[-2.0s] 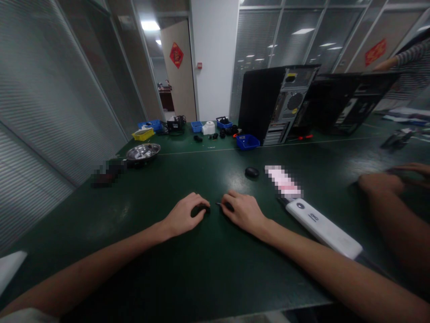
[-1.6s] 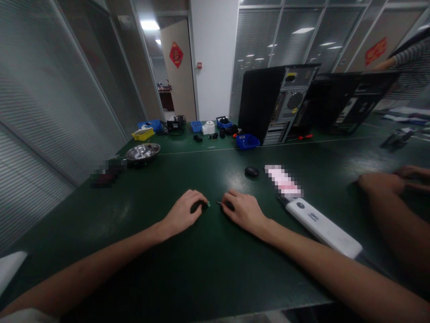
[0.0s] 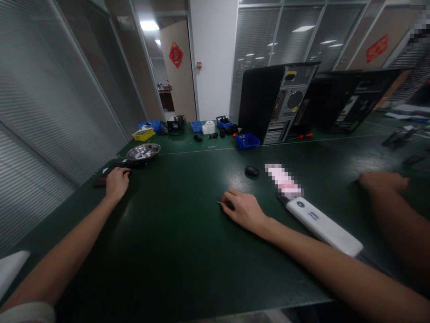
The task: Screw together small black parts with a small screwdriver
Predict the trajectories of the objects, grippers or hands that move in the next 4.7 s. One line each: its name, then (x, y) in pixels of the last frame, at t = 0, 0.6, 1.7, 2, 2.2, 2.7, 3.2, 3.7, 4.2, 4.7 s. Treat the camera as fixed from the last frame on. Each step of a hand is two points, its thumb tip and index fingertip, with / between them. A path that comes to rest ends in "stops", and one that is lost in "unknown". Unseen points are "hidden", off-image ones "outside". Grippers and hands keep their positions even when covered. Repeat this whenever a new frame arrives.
small screwdriver: (224, 205) (224, 204) (224, 204) (223, 203) (224, 205) (222, 211) (222, 211) (221, 214) (221, 211) (223, 208)
small black plastic part: hidden hidden (136, 173) (207, 205) (210, 212) (207, 210) (211, 212) (212, 215) (212, 212) (206, 213)
left hand: (129, 172)/(130, 171) (129, 173)/(131, 172) (141, 173)/(140, 174) (202, 205)/(201, 204) (210, 217)/(210, 216) (208, 213)/(210, 208) (208, 212)/(213, 212) (208, 216)/(215, 214) (209, 215)/(216, 211) (208, 215)/(219, 205)
right hand: (224, 205)/(225, 204) (224, 205)/(224, 204) (223, 205)/(224, 204) (223, 204)/(224, 204) (223, 204)/(225, 204) (221, 211)/(223, 210) (220, 212)/(220, 211) (219, 215)/(218, 213) (217, 213)/(217, 211) (221, 210)/(222, 209)

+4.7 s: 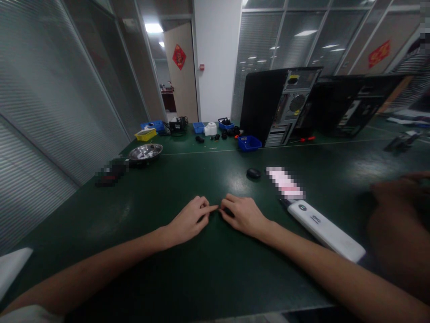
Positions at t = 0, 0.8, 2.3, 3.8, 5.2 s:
small black plastic part: (208, 214) (203, 199) (129, 172) hidden hidden
left hand: (210, 216)/(221, 207) (199, 202)/(207, 197) (129, 173)/(130, 172) (130, 173)/(131, 173) (139, 174)/(135, 173)

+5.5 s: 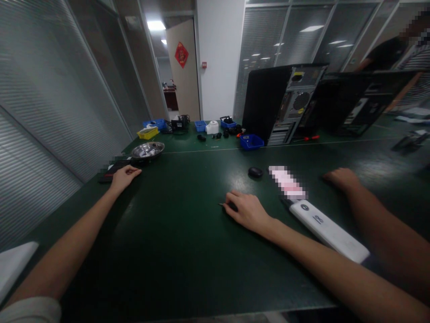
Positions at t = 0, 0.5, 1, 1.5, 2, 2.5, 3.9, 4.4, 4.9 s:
small screwdriver: (227, 205) (227, 205) (227, 205) (227, 205) (227, 206) (225, 210) (223, 213) (225, 208) (228, 206)
small black plastic part: hidden hidden hidden (140, 171) (213, 211) (211, 208) (215, 212) (210, 211) (210, 210)
left hand: (141, 172)/(138, 172) (138, 172)/(139, 170) (140, 171)/(138, 172) (142, 171)/(142, 171) (213, 208)/(215, 209) (212, 212)/(214, 207) (211, 216)/(219, 214) (211, 214)/(221, 206) (211, 214)/(221, 204)
right hand: (226, 206)/(229, 206) (226, 206)/(229, 206) (226, 206)/(229, 207) (226, 206)/(229, 206) (226, 205)/(228, 206) (224, 210)/(225, 208) (220, 216)/(220, 215) (221, 210)/(221, 208) (226, 206)/(228, 206)

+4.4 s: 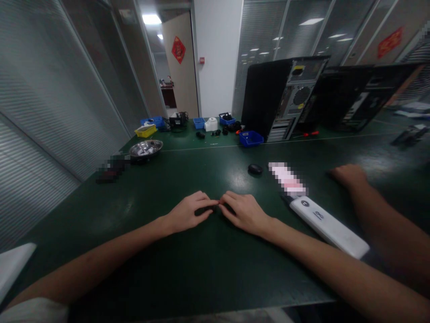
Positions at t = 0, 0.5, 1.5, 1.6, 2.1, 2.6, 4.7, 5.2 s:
small black plastic part: (210, 209) (210, 208) (214, 206) (215, 206) (216, 209) (177, 174) hidden hidden
left hand: (211, 213)/(221, 204) (211, 212)/(220, 201) (211, 209)/(221, 204) (211, 209)/(221, 205) (213, 213)/(222, 207) (174, 178)/(176, 172) (132, 170)/(128, 169) unknown
right hand: (221, 208)/(221, 206) (226, 204)/(228, 204) (229, 201)/(230, 202) (227, 204)/(228, 204) (223, 208)/(224, 208) (228, 202)/(231, 204) stops

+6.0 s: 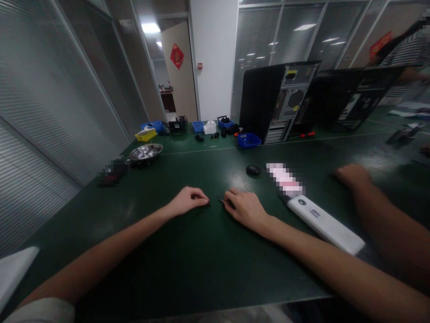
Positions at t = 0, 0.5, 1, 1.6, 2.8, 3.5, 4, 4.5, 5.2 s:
small screwdriver: (226, 202) (226, 203) (225, 204) (224, 207) (224, 207) (226, 204) (228, 197) (233, 189) (228, 193)
small black plastic part: (207, 203) (210, 205) (211, 205) (215, 207) (216, 208) (211, 208) (211, 202) stops
left hand: (204, 200)/(205, 199) (214, 210)/(216, 204) (212, 206)/(215, 202) (212, 209)/(219, 205) (214, 211)/(220, 208) (212, 209)/(222, 200) (209, 205)/(216, 202) stops
right hand: (225, 202)/(228, 203) (224, 204)/(225, 204) (223, 205)/(225, 205) (221, 207)/(222, 206) (219, 209)/(220, 209) (224, 205)/(226, 205) (230, 198)/(232, 200) (236, 192)/(235, 192) (229, 195)/(231, 196)

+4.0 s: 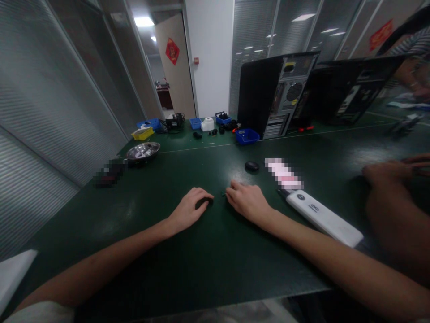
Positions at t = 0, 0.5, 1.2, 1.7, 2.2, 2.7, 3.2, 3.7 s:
small screwdriver: (226, 194) (231, 186) (226, 190) (235, 187) (236, 189) (233, 190) stops
small black plastic part: (209, 200) (209, 201) (209, 201) (221, 196) (177, 178) (129, 176) hidden hidden
left hand: (208, 202)/(215, 199) (207, 204)/(214, 200) (208, 204)/(215, 200) (222, 201)/(225, 195) (177, 182)/(180, 177) (130, 178)/(132, 175) stops
right hand: (228, 195)/(230, 197) (234, 189)/(233, 189) (227, 192)/(229, 193) (235, 186)/(237, 188) (235, 188)/(237, 190) (232, 190)/(234, 192) stops

